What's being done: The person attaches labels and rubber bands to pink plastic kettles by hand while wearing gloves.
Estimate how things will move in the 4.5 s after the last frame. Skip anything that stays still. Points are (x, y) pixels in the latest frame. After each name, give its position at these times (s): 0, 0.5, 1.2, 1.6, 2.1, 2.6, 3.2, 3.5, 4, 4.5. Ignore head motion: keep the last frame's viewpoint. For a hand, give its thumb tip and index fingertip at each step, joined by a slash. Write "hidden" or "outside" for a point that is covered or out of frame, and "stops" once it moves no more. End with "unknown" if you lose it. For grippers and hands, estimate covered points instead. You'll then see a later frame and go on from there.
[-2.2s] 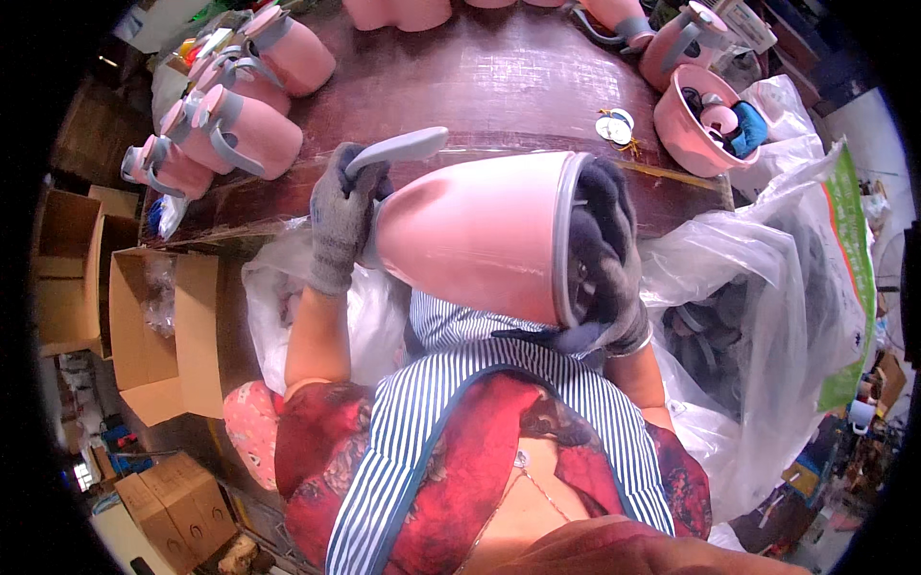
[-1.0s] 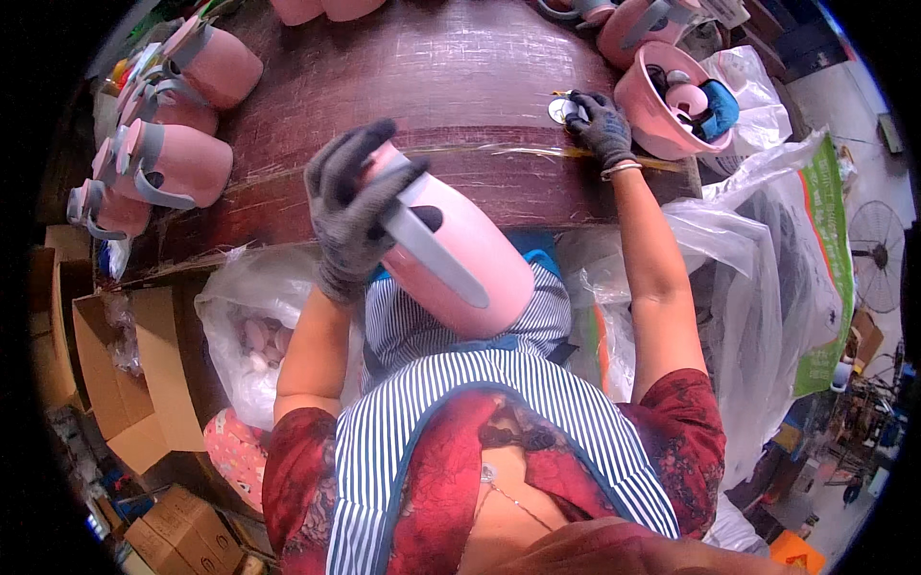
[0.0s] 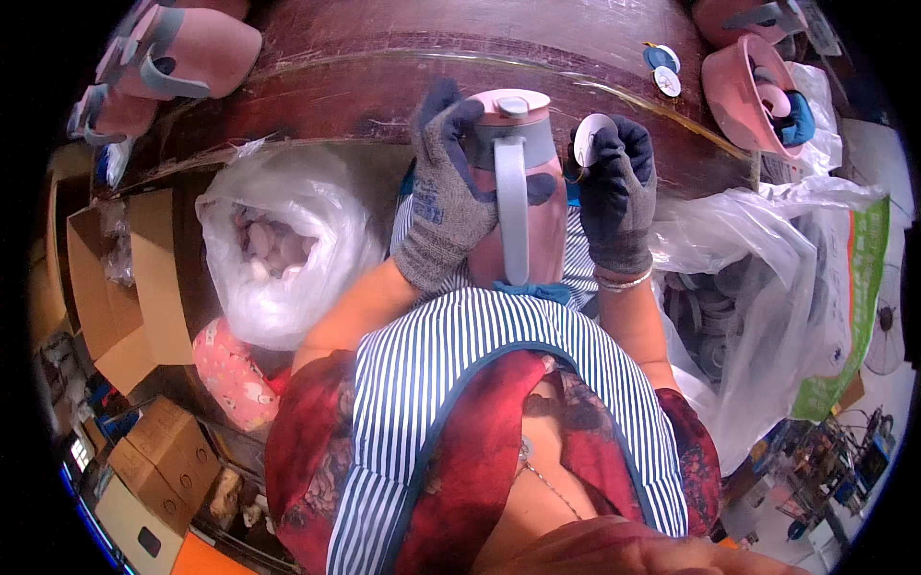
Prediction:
pink kettle with gray handle: (515, 194) (530, 199) (542, 206) (542, 206) (542, 206) (542, 206) (530, 199) (529, 210) (330, 78) (214, 37)
round white tag with gold band: (591, 139) (600, 190) (596, 196) (609, 185) (601, 176) (588, 167) (512, 51) hidden hidden hidden
left hand: (542, 189)/(472, 98) (538, 215)/(520, 146) (509, 201)/(517, 177) (502, 180)/(538, 133) (553, 156)/(577, 92) (567, 197)/(585, 142) (506, 67)/(495, 47) (473, 142)/(465, 128) (243, 145)/(239, 102) (180, 75)/(186, 62)
right hand: (611, 136)/(608, 122) (621, 182)/(600, 168) (618, 190)/(613, 173) (618, 193)/(630, 170) (603, 190)/(649, 144) (589, 184)/(602, 151) (544, 210)/(576, 162) (521, 217)/(552, 145) (698, 276)/(709, 270) (685, 252)/(696, 246)

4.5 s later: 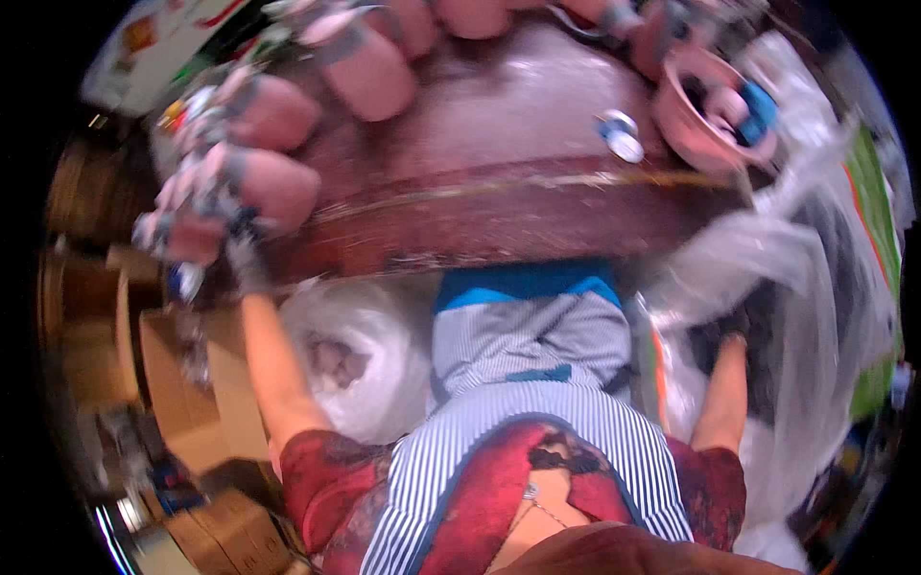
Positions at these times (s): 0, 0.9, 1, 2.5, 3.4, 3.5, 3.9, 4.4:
pink kettle with gray handle: (262, 187) (271, 161) stops
pink kettle with gray handle: (363, 68) (405, 115) (398, 129) (490, 340) (504, 295) (502, 297) (499, 304) (484, 306)
round white tag with gold band: (626, 145) (626, 145) (626, 145) (626, 145) (628, 167) (602, 210) (559, 267) (554, 272)
round gray plastic kettle base: hidden (607, 219) (584, 225) hidden hidden hidden hidden hidden
left hand: (240, 219)/(243, 209) (398, 63)/(367, 27) (390, 93)/(352, 50) (437, 392)/(417, 333) (481, 275)/(456, 247) (499, 306)/(480, 277) (519, 318)/(504, 272) (458, 292)/(481, 290)
right hand: (722, 299)/(732, 288) (628, 269)/(640, 236) (594, 264)/(595, 224) (576, 297)/(569, 281) (638, 160)/(636, 150) (620, 195)/(618, 184) (574, 271)/(566, 254) (580, 268)/(579, 251)

